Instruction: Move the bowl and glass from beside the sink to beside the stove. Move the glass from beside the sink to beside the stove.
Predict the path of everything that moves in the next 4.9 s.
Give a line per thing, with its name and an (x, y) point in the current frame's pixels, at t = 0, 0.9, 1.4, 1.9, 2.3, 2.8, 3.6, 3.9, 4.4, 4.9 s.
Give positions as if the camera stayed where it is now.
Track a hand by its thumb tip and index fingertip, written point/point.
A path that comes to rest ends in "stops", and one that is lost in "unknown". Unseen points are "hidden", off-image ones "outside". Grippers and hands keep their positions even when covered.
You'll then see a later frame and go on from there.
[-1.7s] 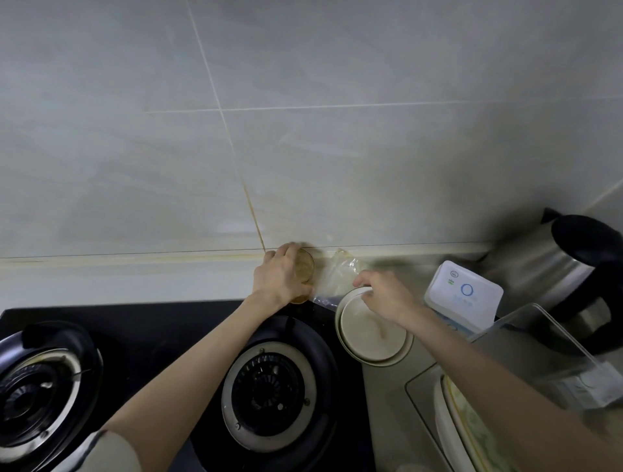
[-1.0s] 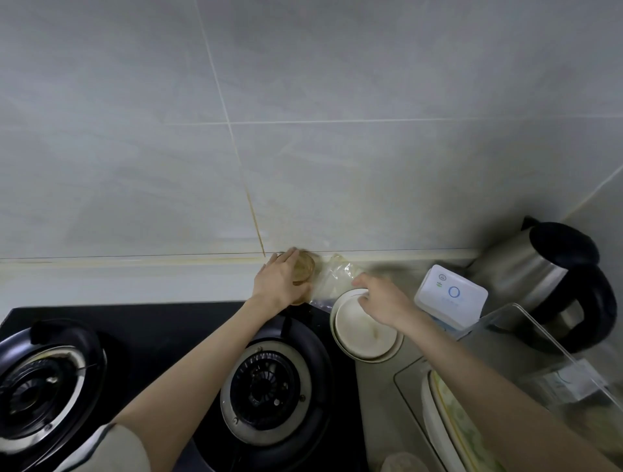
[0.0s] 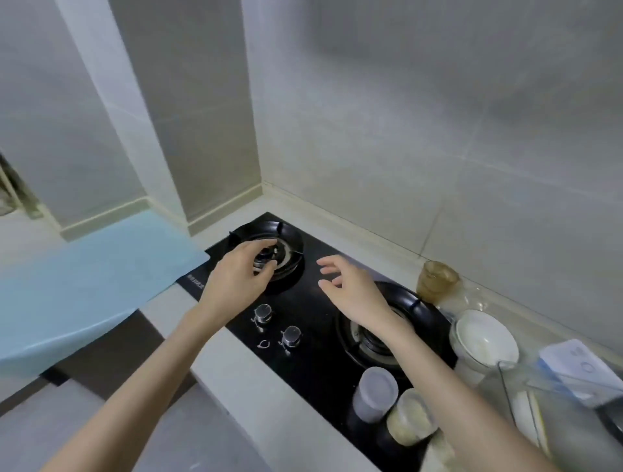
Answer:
right hand: (320, 279)/(316, 260) outside outside outside unknown

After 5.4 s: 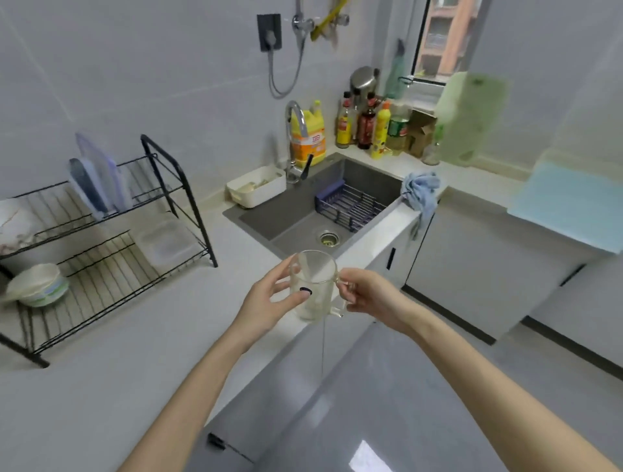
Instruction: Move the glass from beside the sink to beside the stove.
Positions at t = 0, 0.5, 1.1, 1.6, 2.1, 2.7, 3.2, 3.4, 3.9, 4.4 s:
clear glass mug with handle: (314, 284) (527, 249) outside outside outside outside outside outside outside outside
left hand: (311, 290)/(302, 250) (541, 247)/(534, 212) outside outside outside outside outside outside outside outside
right hand: (337, 278)/(347, 290) (569, 245)/(581, 258) outside outside outside outside outside outside outside outside

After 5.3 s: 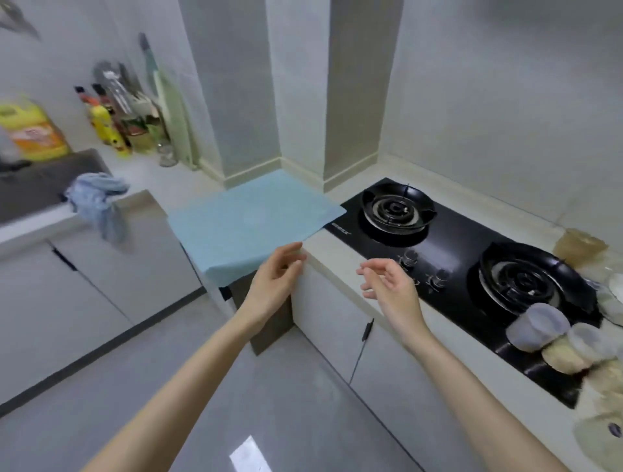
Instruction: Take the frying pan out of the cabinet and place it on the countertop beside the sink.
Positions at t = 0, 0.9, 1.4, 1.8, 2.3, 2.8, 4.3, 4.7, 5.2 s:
white cabinet door with black handle: (329, 319) (329, 319) (329, 319) (326, 312) (311, 308) (305, 309) (234, 293) stops
left hand: (298, 259)/(302, 242) (225, 303)/(227, 290) (303, 314)/(304, 308) (300, 324)/(301, 317) (327, 308)/(307, 302) (317, 319)/(303, 302) (254, 327)/(255, 311) (286, 340)/(286, 327) (307, 356)/(308, 345)
right hand: (363, 270)/(361, 268) (276, 292)/(272, 289) (357, 334)/(354, 321) (356, 351)/(359, 342) (319, 379)/(315, 367) (334, 376)/(320, 376) (303, 339)/(298, 327) (328, 358)/(326, 347) (339, 371)/(344, 356)

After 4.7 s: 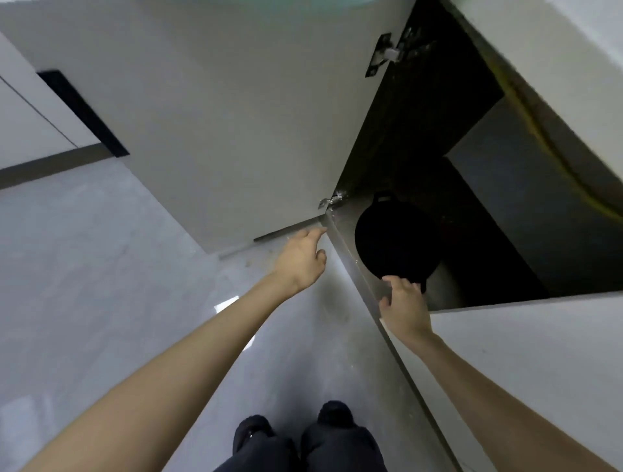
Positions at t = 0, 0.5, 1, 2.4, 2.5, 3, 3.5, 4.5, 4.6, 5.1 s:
flat black two-handled frying pan: (397, 241) (397, 241) (397, 241) (361, 254) (361, 253) (346, 265) (325, 303) hidden hidden hidden
left hand: (319, 247)/(322, 222) (338, 274)/(342, 257) (343, 276)/(349, 261) (324, 277)/(330, 278) (324, 279)/(329, 273) (308, 298)/(315, 287) (255, 362)/(265, 344) unknown
right hand: (386, 299)/(385, 276) (376, 303)/(389, 284) (380, 303)/(400, 279) (364, 297)/(352, 274) (369, 296)/(353, 273) (373, 328)/(343, 300) (396, 385)/(333, 355) unknown

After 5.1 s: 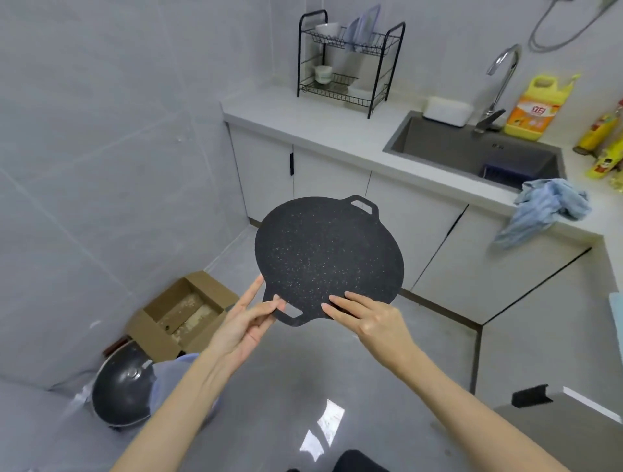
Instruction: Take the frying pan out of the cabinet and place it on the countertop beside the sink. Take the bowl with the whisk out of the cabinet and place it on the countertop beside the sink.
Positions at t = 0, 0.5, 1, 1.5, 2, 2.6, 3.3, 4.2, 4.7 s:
flat black two-handled frying pan: (329, 257) (315, 173) (302, 125) (275, 110) (267, 106) (268, 104) (268, 102) (268, 102) hidden
left hand: (276, 308)/(270, 276) (279, 203)/(272, 186) (279, 142)/(269, 133) (254, 123)/(248, 120) (248, 118)/(243, 116) (247, 121)/(245, 118) (243, 110)/(243, 108) (334, 107)/(342, 106) (418, 167)/(430, 169)
right hand: (363, 313)/(328, 310) (343, 203)/(317, 206) (328, 152)/(308, 152) (299, 130)/(276, 122) (287, 118)/(265, 111) (282, 117)/(267, 111) (284, 113)/(274, 109) (358, 133)/(363, 125) (427, 211)/(440, 202)

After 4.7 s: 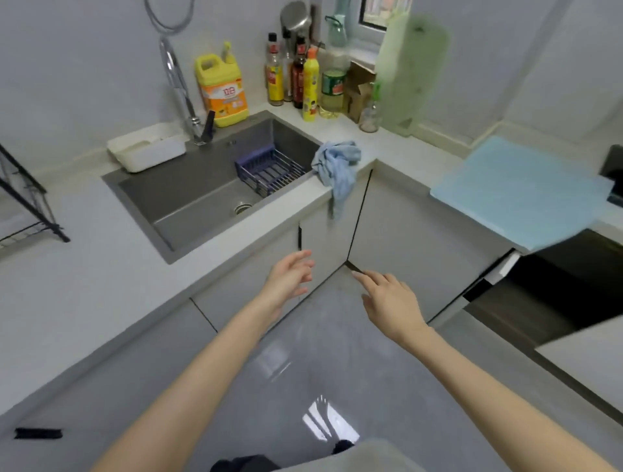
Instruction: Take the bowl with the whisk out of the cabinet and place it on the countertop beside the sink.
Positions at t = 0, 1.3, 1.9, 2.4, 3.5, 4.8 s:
white cabinet door with black handle: (479, 288) (508, 267) (528, 286) (580, 287) (560, 282) (560, 282)
left hand: (307, 267)/(311, 253) (529, 265)/(523, 260) (574, 297)/(560, 280) outside outside outside
right hand: (366, 292)/(356, 268) (599, 279)/(596, 262) outside outside outside outside

